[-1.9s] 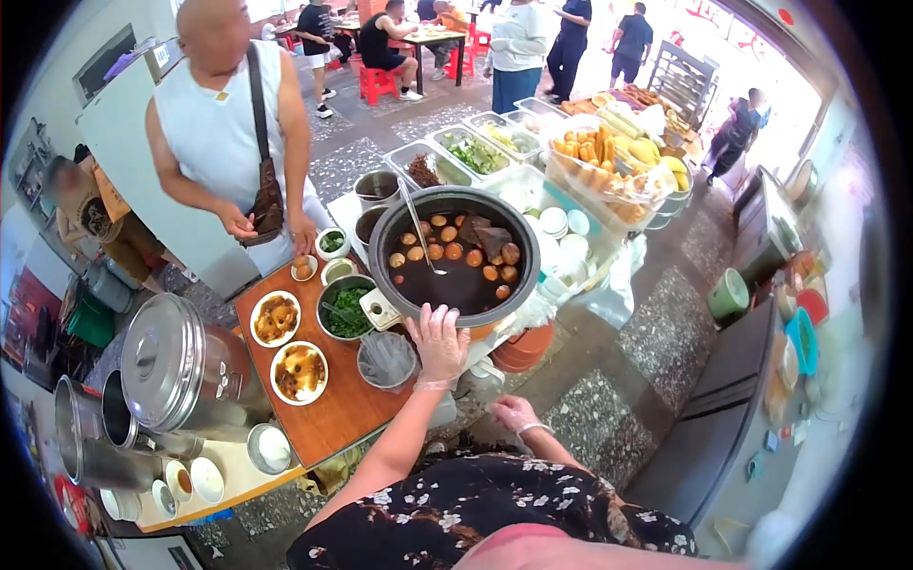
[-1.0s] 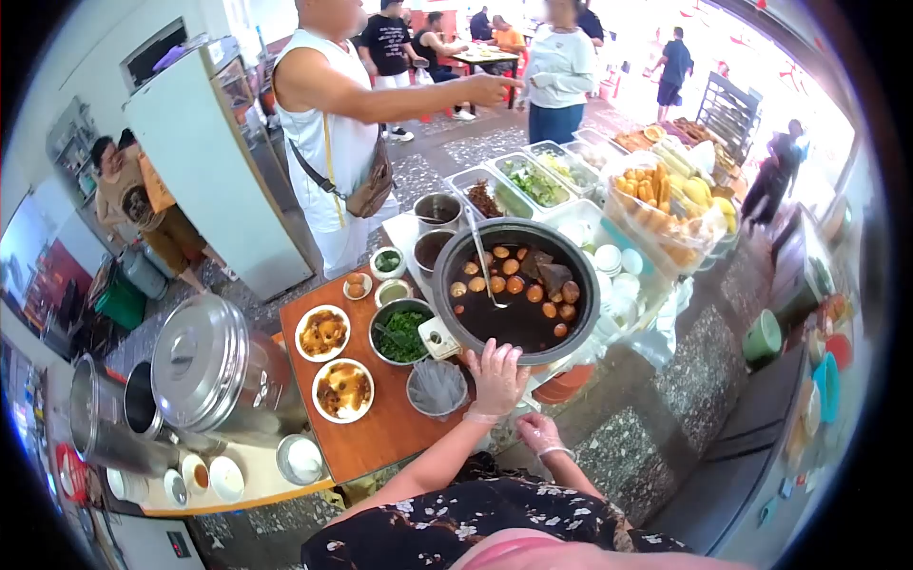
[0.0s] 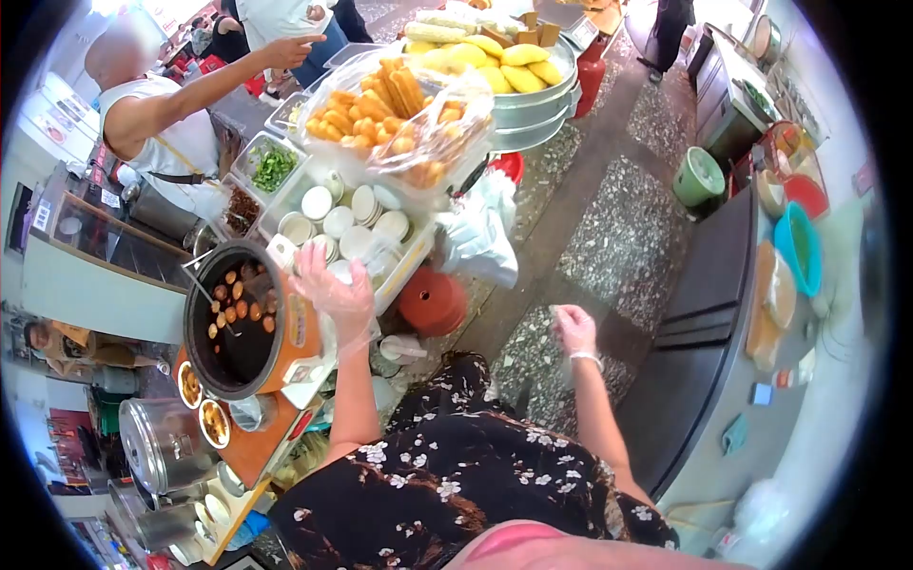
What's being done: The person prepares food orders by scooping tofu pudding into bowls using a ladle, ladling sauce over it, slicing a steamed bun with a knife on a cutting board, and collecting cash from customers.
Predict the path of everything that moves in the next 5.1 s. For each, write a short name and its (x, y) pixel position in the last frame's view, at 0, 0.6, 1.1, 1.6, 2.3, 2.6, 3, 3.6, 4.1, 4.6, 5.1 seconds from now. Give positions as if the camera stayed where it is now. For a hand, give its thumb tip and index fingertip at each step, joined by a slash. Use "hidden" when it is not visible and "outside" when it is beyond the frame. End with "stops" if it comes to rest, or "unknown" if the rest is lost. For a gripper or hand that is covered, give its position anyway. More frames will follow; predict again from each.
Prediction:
yellow steamed bun: (465, 57) (465, 57) (465, 57) (465, 57) (465, 57) (451, 120) (474, 78) (513, 95) (560, 29) outside outside
left hand: (355, 263)/(322, 244) (425, 90)/(387, 80) (438, 87)/(398, 77) (510, 50)/(488, 32) (469, 67)/(445, 65) (436, 128)/(414, 147) (477, 83)/(436, 78) (500, 103)/(469, 90) (524, 20)/(503, 10) outside outside
right hand: (555, 310)/(554, 313) (572, 154)/(571, 158) (586, 98)/(586, 102) (578, 56)/(577, 59) (569, 25)/(567, 28) (588, 55)/(585, 59) (581, 54)/(578, 59) (592, 39)/(590, 43) (603, 21)/(604, 24) outside outside

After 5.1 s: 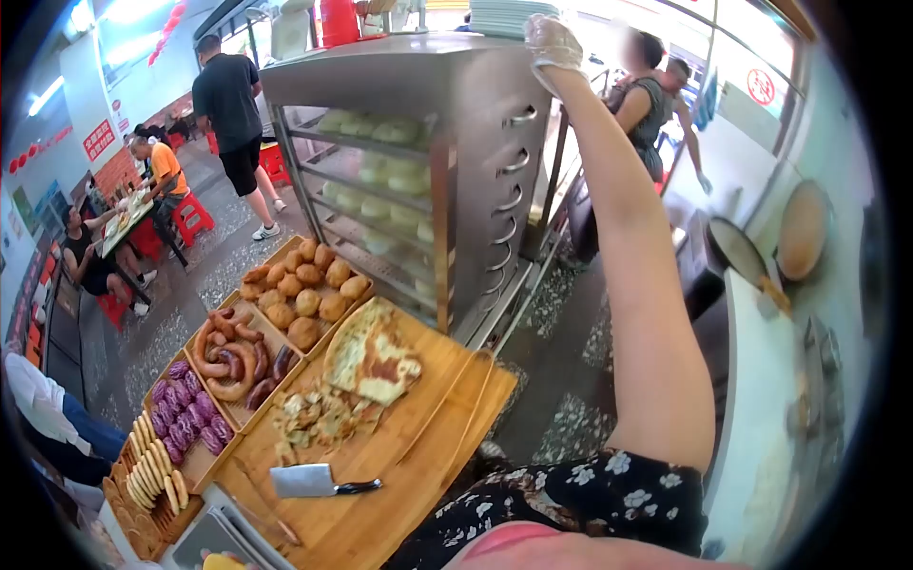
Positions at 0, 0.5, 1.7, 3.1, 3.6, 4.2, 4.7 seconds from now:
yellow steamed bun: (224, 563) (297, 508) (331, 495) (330, 481) (331, 475) (334, 472) (340, 471)
cleaver with black handle: (308, 480) (308, 480) (303, 436) (320, 464) (318, 466) (322, 482) (402, 467)
left hand: (194, 542)/(200, 527) (246, 545)/(239, 516) (359, 501)/(329, 479) (341, 487)/(320, 475) (340, 488)/(322, 480) (338, 490)/(327, 488) (350, 474)/(332, 461)
right hand: (529, 21)/(531, 23) (537, 9)/(538, 5) (354, 451)/(340, 439) (353, 481)/(359, 476) (347, 482)/(350, 476) (351, 495)/(358, 492) (411, 490)/(414, 485)

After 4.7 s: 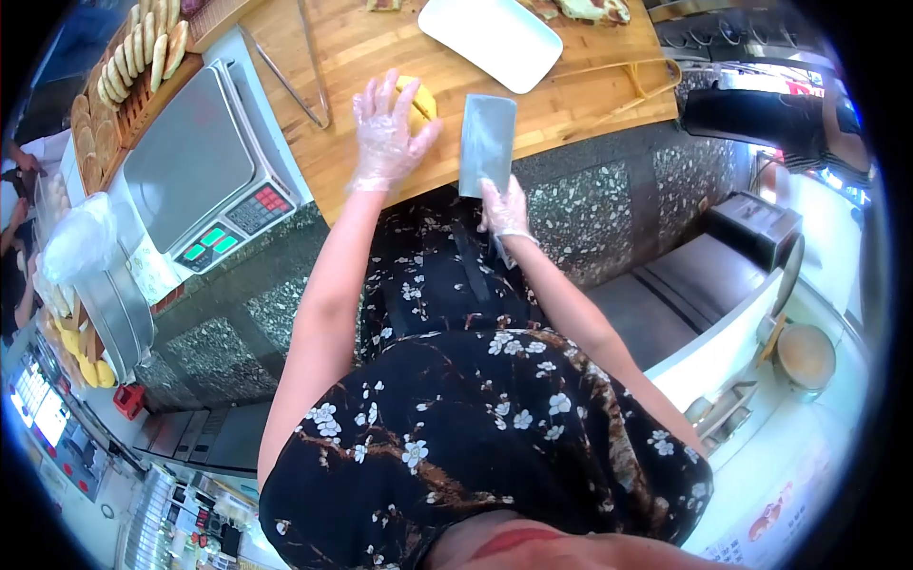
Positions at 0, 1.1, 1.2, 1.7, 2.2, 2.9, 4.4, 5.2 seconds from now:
yellow steamed bun: (412, 105) (502, 20) (501, 19) (495, 25) (405, 90) (364, 154) (68, 345) (76, 398)
white rectangular plate: (491, 37) (491, 37) (491, 37) (504, 42) (426, 102) (399, 133) (79, 312) (80, 378)
cleaver with black handle: (486, 147) (583, 72) (610, 95) (635, 71) (531, 16) (440, 46) hidden hidden
left hand: (424, 117)/(411, 86) (527, 23)/outside (530, 29)/outside (453, 9)/(449, 6) (346, 82)/(348, 78) (298, 188)/(303, 179) (108, 406)/(106, 399) (110, 425)/(108, 420)
right hand: (480, 182)/(483, 178) (581, 97)/(573, 87) (611, 132)/(608, 115) (641, 115)/(638, 100) (583, 90)/(574, 46) (477, 68)/(449, 93) (54, 327)/(61, 319) (73, 403)/(75, 394)

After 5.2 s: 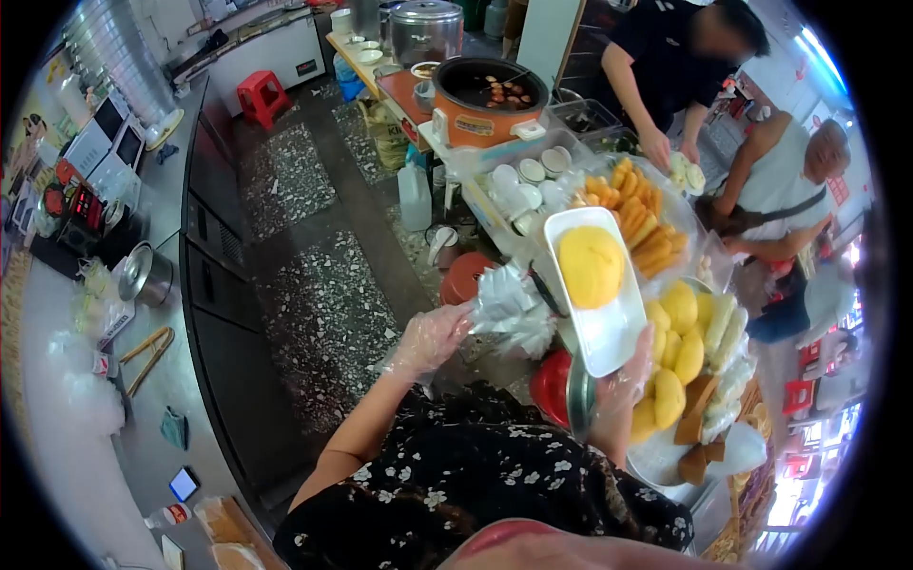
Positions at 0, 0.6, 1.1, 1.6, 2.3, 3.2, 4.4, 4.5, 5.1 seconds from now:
yellow steamed bun: (591, 265) (397, 118) (461, 84) (512, 103) (445, 78) (479, 49) (476, 58) stops
white rectangular plate: (596, 291) (405, 127) (463, 91) (506, 111) (448, 81) (483, 49) (487, 59) stops
left hand: (471, 326)/(470, 311) (351, 171)/(351, 172) (409, 99)/(413, 95) (458, 62)/(461, 59) (432, 61)/(433, 72) (469, 52)/(471, 53) (410, 67)/(420, 58) (416, 58)/(424, 48) (405, 61)/(410, 62)
right hand: (652, 325)/(628, 309) (456, 129)/(440, 135) (500, 92)/(490, 100) (511, 106)/(515, 115) (486, 95)/(479, 104) (435, 42)/(428, 45) (407, 53)/(407, 57) (404, 52)/(405, 55) (410, 45)/(412, 49)

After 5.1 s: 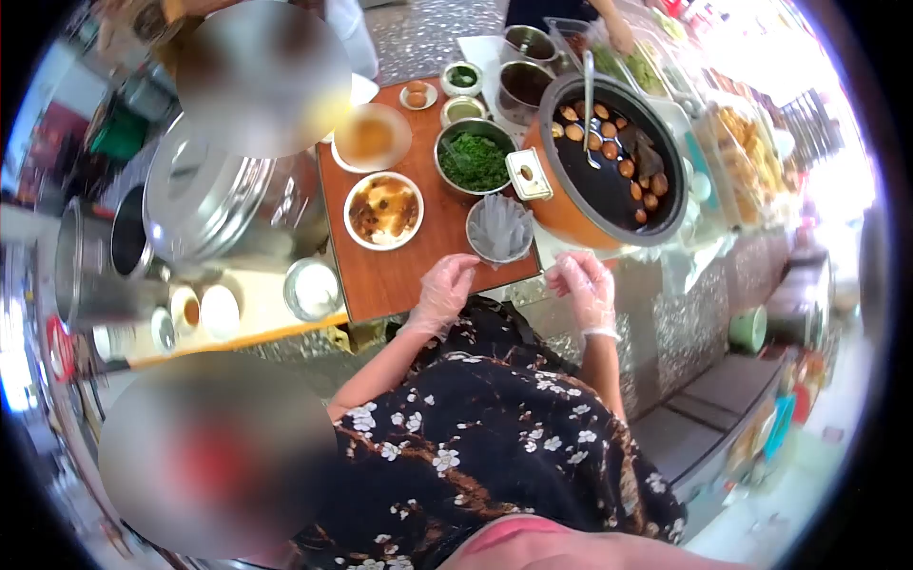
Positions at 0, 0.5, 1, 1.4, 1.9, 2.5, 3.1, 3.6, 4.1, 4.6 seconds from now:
left hand: (469, 271)/(472, 260) (579, 264)/(587, 242) (666, 375)/(672, 373) (736, 381)/(738, 377) (784, 315)/(784, 313) (806, 299)/(807, 298) (814, 239)/(814, 238) (812, 210)/(811, 206) (813, 194)/(813, 192) (810, 180)/(809, 180)
right hand: (564, 261)/(556, 259) (626, 289)/(645, 255) (714, 373)/(712, 375) (751, 368)/(745, 375) (799, 306)/(796, 316) (817, 292)/(816, 299) (820, 231)/(819, 234) (810, 203)/(811, 206) (809, 180)/(809, 184) (808, 174)/(808, 179)

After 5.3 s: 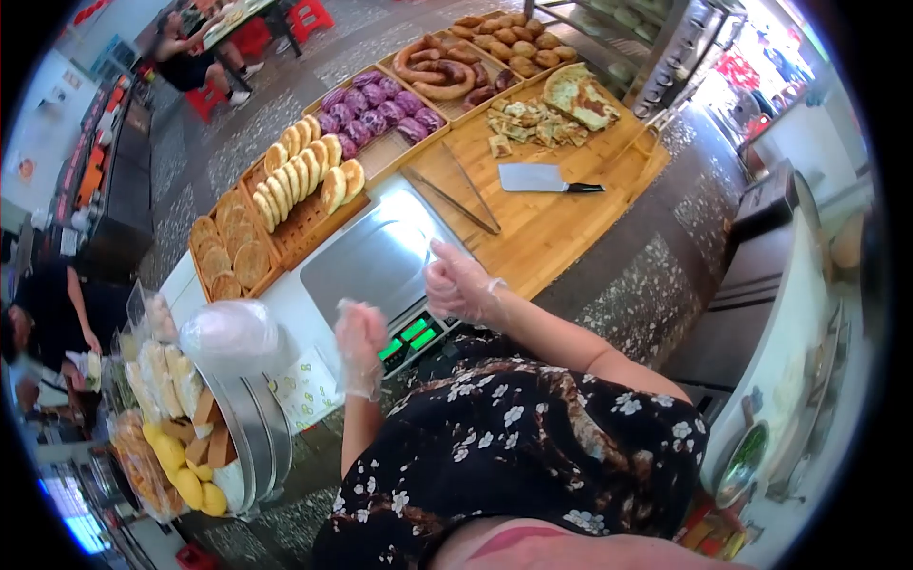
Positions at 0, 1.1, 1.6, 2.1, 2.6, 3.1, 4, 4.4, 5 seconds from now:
left hand: (359, 303)/(377, 335) (332, 337)/(349, 373) (317, 347)/(329, 383) (326, 349)/(337, 387) (339, 341)/(347, 377) (361, 328)/(364, 364) (323, 358)/(336, 389) (328, 374)/(345, 403) outside
right hand: (430, 244)/(454, 285) (404, 261)/(440, 304) (405, 259)/(444, 303) (373, 288)/(419, 326) (369, 301)/(417, 339) (402, 287)/(440, 329) (403, 279)/(439, 310) (371, 308)/(409, 333) (269, 553)/(286, 551)

